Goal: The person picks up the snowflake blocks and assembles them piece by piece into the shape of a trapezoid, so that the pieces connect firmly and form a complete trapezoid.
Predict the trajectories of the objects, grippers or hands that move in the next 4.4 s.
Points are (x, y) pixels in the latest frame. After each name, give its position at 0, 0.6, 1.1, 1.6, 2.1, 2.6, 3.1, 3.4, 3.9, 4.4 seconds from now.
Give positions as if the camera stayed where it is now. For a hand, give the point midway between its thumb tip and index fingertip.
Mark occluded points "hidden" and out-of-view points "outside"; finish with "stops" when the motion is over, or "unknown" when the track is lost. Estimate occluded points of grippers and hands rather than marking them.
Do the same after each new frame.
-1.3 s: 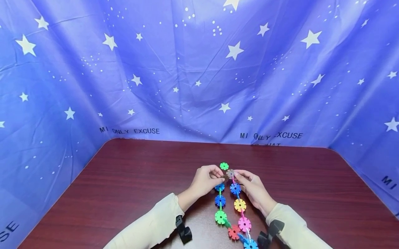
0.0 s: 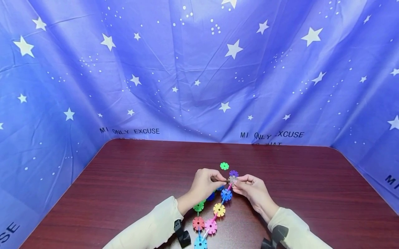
green snowflake block: (224, 166) (224, 166) (224, 166) (224, 166) (224, 166) (221, 169) (212, 171) (215, 170) (221, 181) (224, 183)
brown snowflake block: (228, 181) (229, 180) (231, 185) (235, 187) (235, 187) (235, 187) (234, 185) stops
left hand: (230, 184) (232, 183) (231, 183) (223, 168) (228, 166) (225, 170) (216, 174) (219, 173) (226, 182) (228, 183)

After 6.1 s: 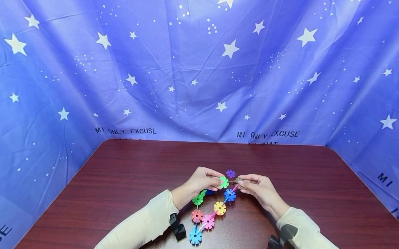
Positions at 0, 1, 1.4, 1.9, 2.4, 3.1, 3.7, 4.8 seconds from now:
green snowflake block: (223, 183) (223, 184) (226, 186) (229, 187) (230, 187) (230, 186) (226, 184) (225, 183)
purple snowflake block: (231, 174) (231, 174) (231, 174) (231, 174) (231, 174) (225, 171) (211, 171) (216, 181)
brown snowflake block: (232, 182) (232, 184) (235, 185) (238, 185) (238, 187) (238, 186) (234, 184) (234, 183)
left hand: (227, 181) (227, 183) (222, 172) (230, 166) (235, 171) (231, 174) (215, 172) (219, 184)

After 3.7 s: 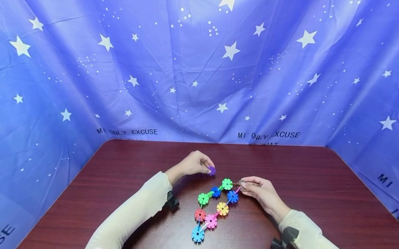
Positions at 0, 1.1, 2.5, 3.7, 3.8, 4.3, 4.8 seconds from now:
green snowflake block: (227, 184) (226, 183) (226, 185) (227, 185) (227, 185) (229, 191) (233, 192)
purple snowflake block: (211, 171) (217, 181) (219, 182) (220, 183) (220, 183) (223, 188) (225, 189)
left hand: (215, 172) (220, 184) (223, 183) (225, 184) (225, 184) (226, 190) (226, 187)
right hand: (245, 184) (245, 183) (232, 183) (231, 184) (232, 184) (231, 188) (237, 190)

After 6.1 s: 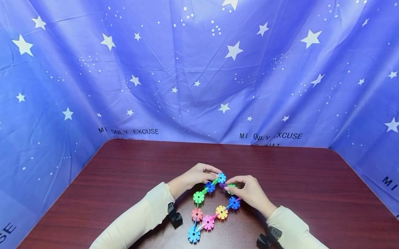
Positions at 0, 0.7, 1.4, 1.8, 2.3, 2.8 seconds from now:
multicolored snowflake block chain: (216, 207) (217, 209) (219, 212) stops

